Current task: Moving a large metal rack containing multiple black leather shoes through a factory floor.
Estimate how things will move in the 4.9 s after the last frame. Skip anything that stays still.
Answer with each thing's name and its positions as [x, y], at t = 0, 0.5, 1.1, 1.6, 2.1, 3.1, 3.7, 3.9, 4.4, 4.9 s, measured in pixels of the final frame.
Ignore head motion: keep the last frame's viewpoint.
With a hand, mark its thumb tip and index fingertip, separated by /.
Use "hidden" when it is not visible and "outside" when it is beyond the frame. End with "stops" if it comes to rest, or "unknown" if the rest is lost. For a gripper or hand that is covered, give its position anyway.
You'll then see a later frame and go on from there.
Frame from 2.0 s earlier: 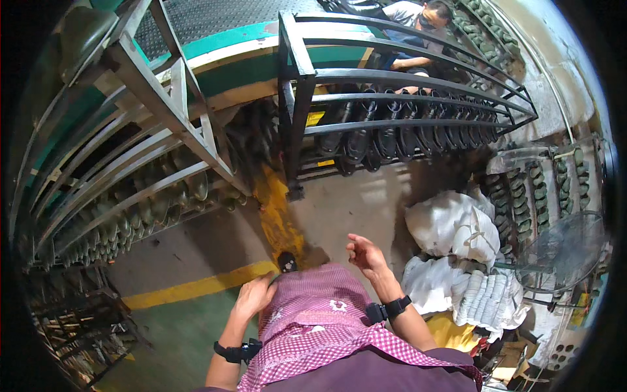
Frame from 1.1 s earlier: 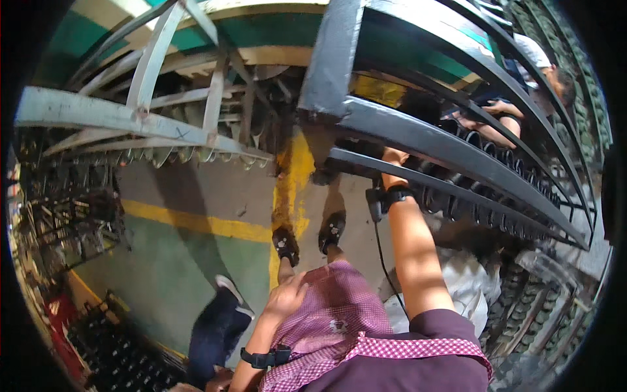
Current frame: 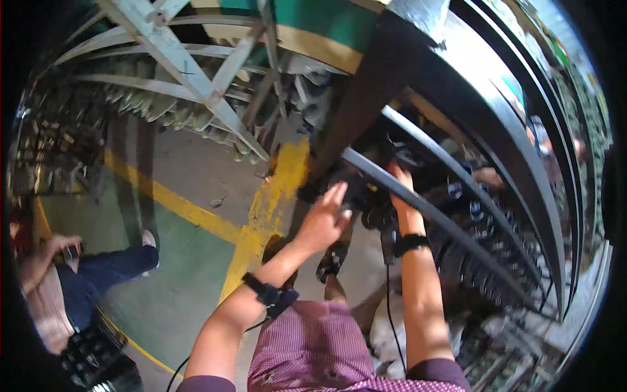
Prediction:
black leather shoe: [387, 191] [383, 186] [411, 202] [401, 198] [410, 211] [415, 208] [417, 202] [415, 199] [399, 193] [385, 193]
left hand: [347, 214]/[341, 187] [371, 183]/[355, 156] [380, 198]/[368, 178] [388, 215]/[369, 213] [392, 220]/[376, 209] [408, 224]/[386, 209] [409, 227]/[388, 201] [409, 226]/[389, 196] [396, 220]/[373, 204] [378, 206]/[355, 201]
right hand: [391, 161]/[388, 162] [393, 156]/[390, 161] [437, 192]/[447, 187] [422, 190]/[437, 181] [395, 174]/[399, 161] [431, 183]/[441, 178] [429, 179]/[435, 180] [429, 179]/[435, 179] [438, 172]/[445, 166] [408, 218]/[413, 208]

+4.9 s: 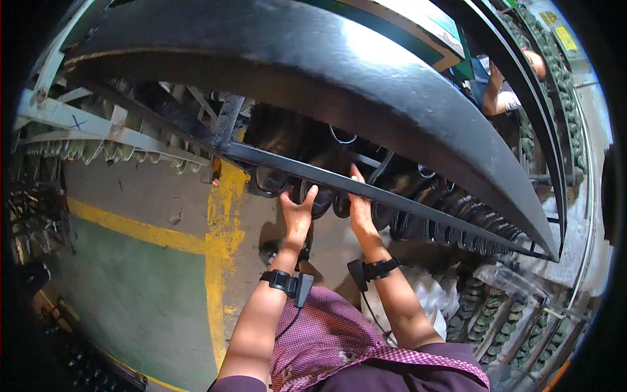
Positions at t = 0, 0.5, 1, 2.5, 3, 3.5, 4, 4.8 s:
black leather shoe: [321, 171] [322, 177] [320, 140] stops
black leather shoe: [392, 186] [383, 200] [360, 202] [382, 154] stops
black leather shoe: hidden [424, 220] [424, 220] [449, 180] [438, 179] [442, 180] [443, 180] [410, 169]
left hand: [315, 188]/[294, 187] [301, 201]/[297, 203] [340, 212]/[333, 198] [383, 203]/[366, 186] [406, 233]/[392, 214] [404, 232]/[392, 217] [409, 223]/[402, 209] [392, 223]/[387, 201]
right hand: [352, 192]/[356, 180] [385, 213]/[387, 218] [359, 207]/[368, 201] [418, 173]/[420, 167] [402, 181]/[406, 171] [409, 176]/[410, 167] [433, 166]/[441, 156] [443, 216]/[450, 213]

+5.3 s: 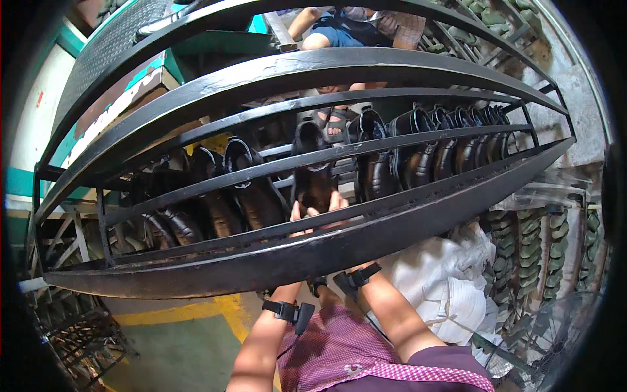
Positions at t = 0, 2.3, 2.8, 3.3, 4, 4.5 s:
black leather shoe: [373, 159] [373, 159] [373, 163] [356, 165] [358, 162] [361, 172]
left hand: [316, 225]/[304, 209] [322, 202]/[282, 186] [338, 204]/[326, 187] [338, 172]/[335, 174] [343, 189]/[345, 190] [303, 301]/[310, 303]
right hand: [313, 212]/[335, 190] [319, 152]/[321, 153] [366, 176]/[392, 154] [349, 186]/[376, 156] [347, 187]/[377, 155] [399, 251]/[401, 230]

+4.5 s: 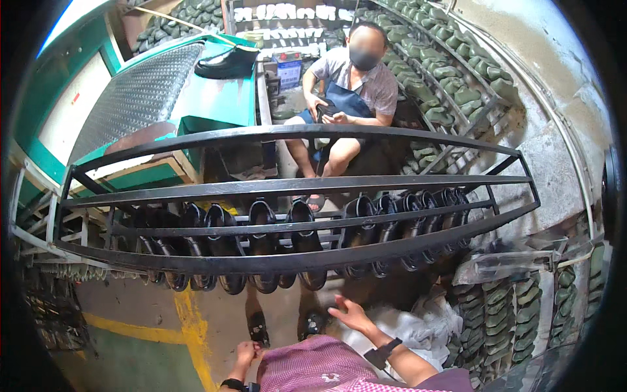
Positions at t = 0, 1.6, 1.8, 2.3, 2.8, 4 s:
left hand: [252, 340]/[258, 344] [229, 362]/[232, 359] [225, 363]/[227, 360] [222, 351]/[226, 349] [216, 344]/[221, 344] [206, 325]/[210, 326]
right hand: [331, 311]/[339, 295] [318, 289]/[320, 289] [328, 302]/[328, 302] [333, 309]/[332, 308] [330, 309]/[329, 306] [326, 322]/[323, 325]

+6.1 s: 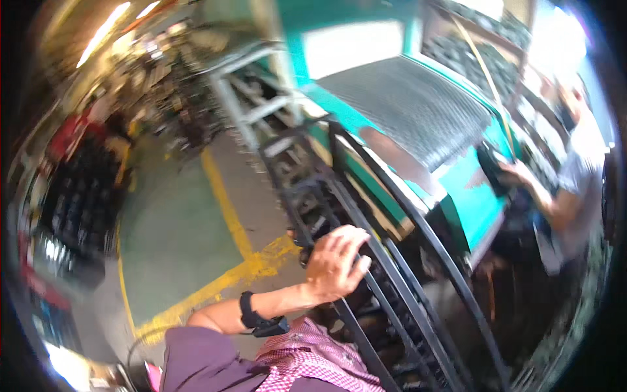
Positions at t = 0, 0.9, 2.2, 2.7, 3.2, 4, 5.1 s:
left hand: [366, 259]/[365, 237] [354, 257]/[356, 233] [356, 257]/[361, 234] [357, 258]/[361, 235] [354, 254]/[360, 233] [353, 256]/[358, 235] [360, 265]/[368, 241]

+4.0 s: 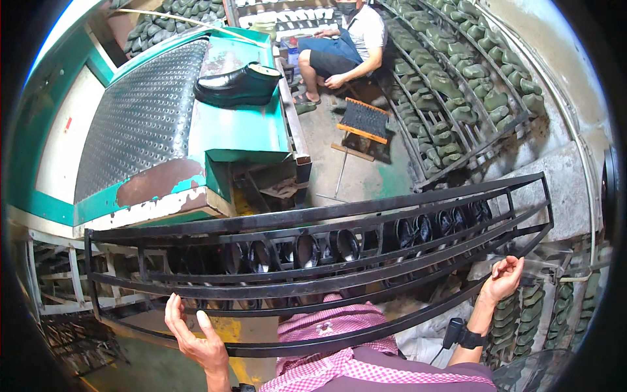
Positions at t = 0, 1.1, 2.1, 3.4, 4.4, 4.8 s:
left hand: [198, 315]/[178, 300] [202, 322]/[181, 303] [250, 356]/[236, 336] [322, 308]/[308, 296] [320, 295]/[298, 283] [354, 348]/[359, 344]
right hand: [524, 260]/[510, 259] [526, 252]/[512, 250] [521, 259]/[507, 259] [506, 239]/[495, 232] [411, 295]/[403, 297] [396, 279]/[393, 281]

